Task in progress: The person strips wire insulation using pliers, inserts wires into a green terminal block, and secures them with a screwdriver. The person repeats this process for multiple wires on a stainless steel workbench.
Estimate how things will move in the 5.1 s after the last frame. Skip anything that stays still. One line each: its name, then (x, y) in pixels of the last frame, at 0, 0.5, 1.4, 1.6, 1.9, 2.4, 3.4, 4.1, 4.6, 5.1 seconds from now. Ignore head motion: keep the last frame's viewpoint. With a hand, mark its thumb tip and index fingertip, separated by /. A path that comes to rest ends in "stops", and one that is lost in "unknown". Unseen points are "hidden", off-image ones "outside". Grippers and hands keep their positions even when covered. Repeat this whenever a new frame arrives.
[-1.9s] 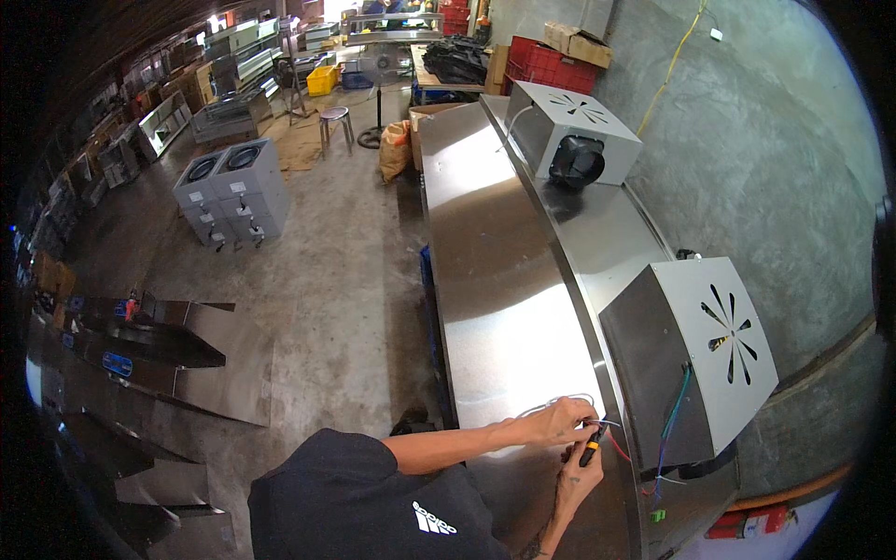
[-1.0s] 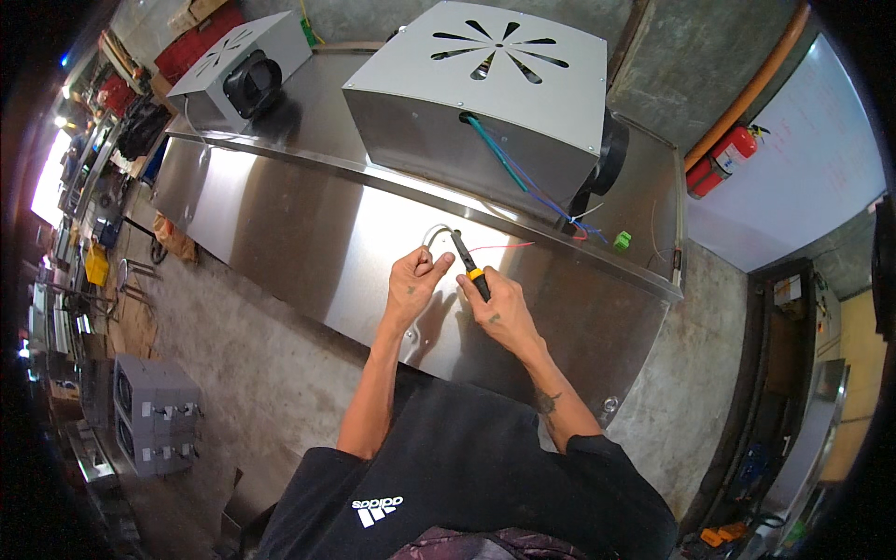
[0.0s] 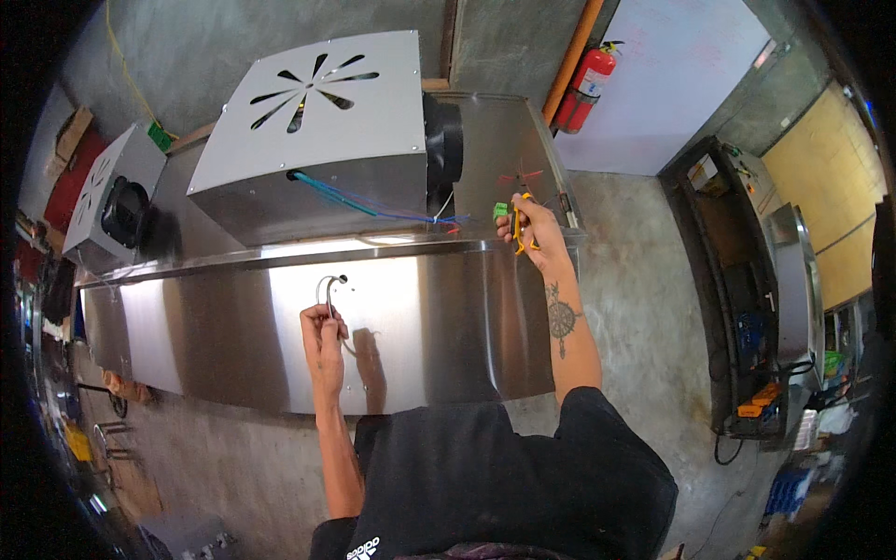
yellow and black pliers: (522, 207) (406, 269) (359, 268) (358, 269) (361, 271) (360, 273) (372, 322) stops
grey multi-wire cable: (329, 294) (329, 293) (329, 291) (327, 291) (327, 291) (327, 295) (328, 323) stops
left hand: (334, 318)/(331, 312) (352, 309)/(348, 299) (338, 309)/(335, 300) (336, 309)/(335, 299) (337, 308)/(333, 299) (338, 308)/(331, 298) (344, 320)/(339, 313) stops
right hand: (517, 193)/(520, 214) (388, 290)/(387, 285) (344, 294)/(347, 288) (339, 294)/(342, 287) (340, 293)/(347, 289) (342, 296)/(347, 290) (371, 327)/(366, 339) (369, 336)/(388, 340) stops

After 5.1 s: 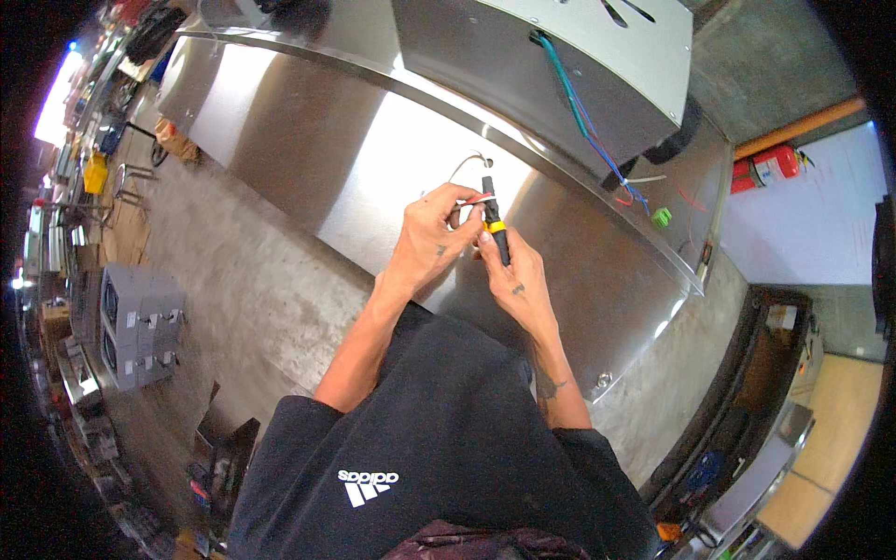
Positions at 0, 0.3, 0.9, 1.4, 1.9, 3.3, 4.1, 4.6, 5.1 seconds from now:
yellow and black pliers: (494, 224) (497, 222) (522, 231) (522, 208) (513, 212) (497, 173) (507, 175) (492, 208) (485, 207)
grey multi-wire cable: (456, 199) (456, 194) (450, 219) (428, 228) (465, 195) (458, 197) (452, 182) (453, 175) (464, 176)
left hand: (478, 211)/(474, 197) (479, 208)/(477, 194) (505, 224)/(502, 213) (499, 202)/(486, 199) (494, 200)/(493, 204) (473, 224)/(441, 225) (464, 190)/(464, 183) (465, 179)/(463, 171) (471, 184)/(470, 172)
right hand: (483, 236)/(491, 246) (485, 230)/(490, 246) (509, 238)/(508, 237) (507, 218)/(514, 216) (498, 223)/(493, 221) (470, 198)/(474, 183) (477, 196)/(484, 188) (482, 211)/(469, 214) (478, 212)/(468, 223)

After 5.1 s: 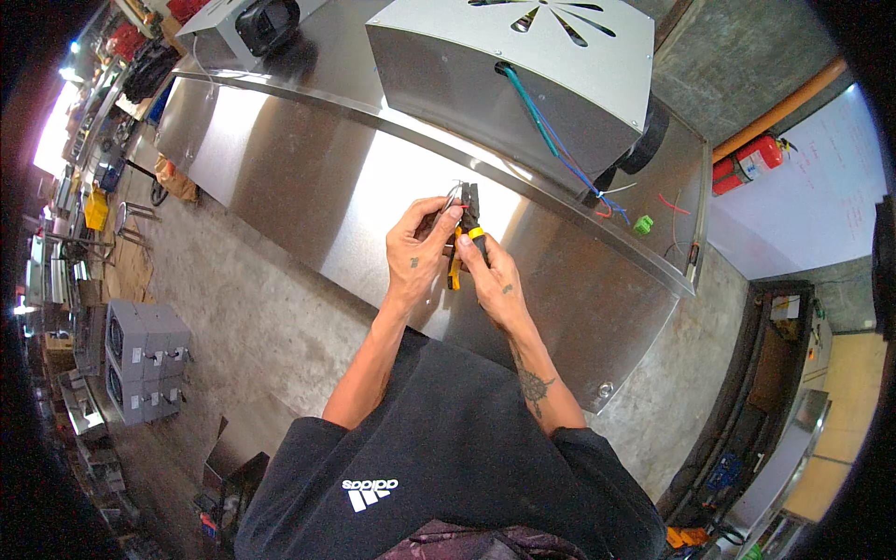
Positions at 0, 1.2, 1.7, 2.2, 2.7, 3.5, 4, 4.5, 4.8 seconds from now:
yellow and black pliers: (469, 232) (475, 230) (477, 229) (476, 231) (476, 229) (506, 202) (521, 201) stops
left hand: (454, 212)/(452, 201) (459, 219)/(455, 207) (460, 216)/(455, 207) (459, 215)/(453, 211) (463, 219)/(436, 233) (457, 211)/(470, 198) (481, 217)/(484, 203) (476, 216)/(475, 208) (470, 211)/(472, 203)
right hand: (462, 237)/(455, 249) (461, 238)/(468, 253) (461, 238)/(471, 251) (463, 239)/(476, 253) (464, 239)/(470, 249) (475, 218)/(484, 220) (487, 211)/(497, 211) stops

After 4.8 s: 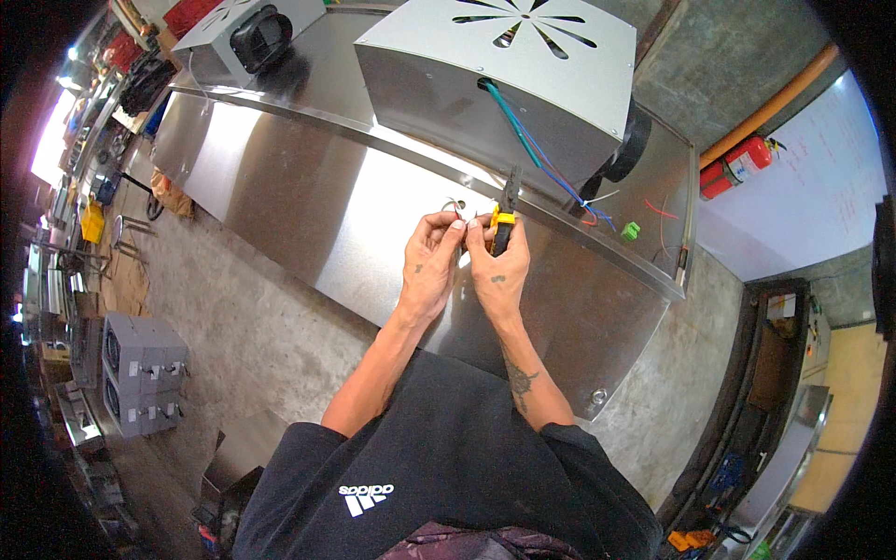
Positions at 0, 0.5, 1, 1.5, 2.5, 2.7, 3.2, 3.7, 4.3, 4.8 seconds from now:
yellow and black pliers: (504, 217) (506, 214) (510, 219) (482, 249) (477, 249) (479, 248) (478, 245) (478, 246) (474, 244) (489, 242)
grey multi-wire cable: (451, 214) (451, 217) (448, 222) (443, 230) (441, 233) (444, 229) (440, 227) (440, 228) (439, 220) (441, 216)
left hand: (458, 224)/(460, 216) (461, 235)/(459, 225) (464, 233)/(464, 224) (463, 233)/(462, 224) (462, 240)/(458, 227) (462, 238)/(458, 226) (461, 236)/(457, 227) (460, 237)/(456, 231) (470, 245)/(450, 251) (460, 229)/(427, 245)
right hand: (474, 225)/(483, 225) (472, 228)/(481, 221) (483, 232)/(483, 234) (474, 258)/(464, 259) (464, 262)/(475, 276) (465, 261)/(477, 277) (465, 259)/(480, 276) (464, 260)/(482, 276) (460, 265)/(473, 274) (475, 253)/(467, 261)

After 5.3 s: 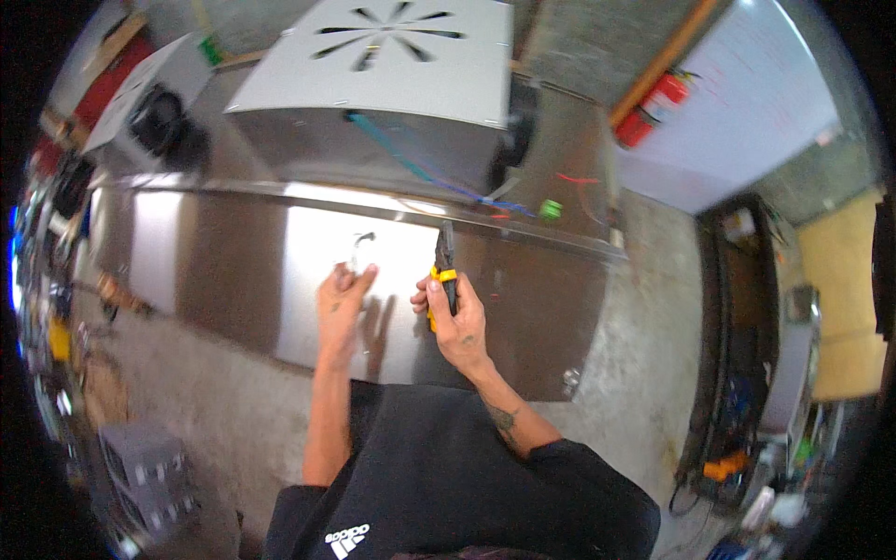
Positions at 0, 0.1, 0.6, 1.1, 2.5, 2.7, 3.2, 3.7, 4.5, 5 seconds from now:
yellow and black pliers: (444, 273) (510, 245) (554, 150) (549, 163) stops
green terminal block: (550, 210) (550, 210) (550, 210) (550, 210) (394, 261) (399, 265) (409, 264) (398, 264) (392, 260) (389, 261)
grey multi-wire cable: (354, 256) (352, 259) (360, 258) (353, 255) (357, 254) (354, 255) (351, 265) (360, 271) stops
left hand: (373, 269)/(355, 285) (369, 272)/(352, 285) (369, 271)/(366, 263) (352, 274)/(350, 265) (353, 268)/(356, 254) (359, 269)/(363, 257) (369, 269)/(368, 260) (382, 275)/(379, 266) stops
right hand: (436, 281)/(430, 280) (499, 250)/(488, 251) (551, 161)/(565, 154) (555, 166)/(563, 162) (368, 253)/(370, 257) (370, 259)/(374, 258) (403, 260)/(390, 243) (408, 245)/(401, 241) (408, 245)/(397, 243) (401, 248)/(396, 245)

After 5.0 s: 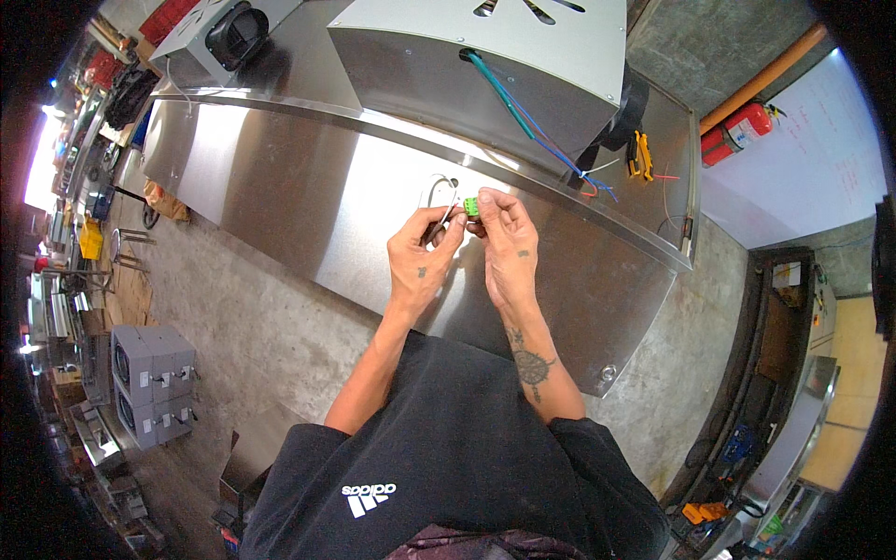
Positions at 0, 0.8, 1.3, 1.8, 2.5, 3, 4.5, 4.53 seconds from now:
small screwdriver: (686, 234) (686, 234) (686, 234) (686, 234) (685, 222) (694, 224) (503, 206) (503, 206)
left hand: (461, 221)/(458, 211) (459, 217)/(454, 204) (457, 215)/(455, 205) (464, 222)/(459, 193) (456, 222)/(450, 199) (470, 225)/(463, 199) (470, 239)/(465, 210) (471, 239)/(466, 210)
right hand: (486, 198)/(479, 194) (483, 197)/(479, 193) (479, 198)/(478, 196) (476, 201)/(475, 198) (683, 229)/(692, 229) (697, 227)/(709, 235) (495, 221)/(509, 179) (494, 222)/(508, 179)

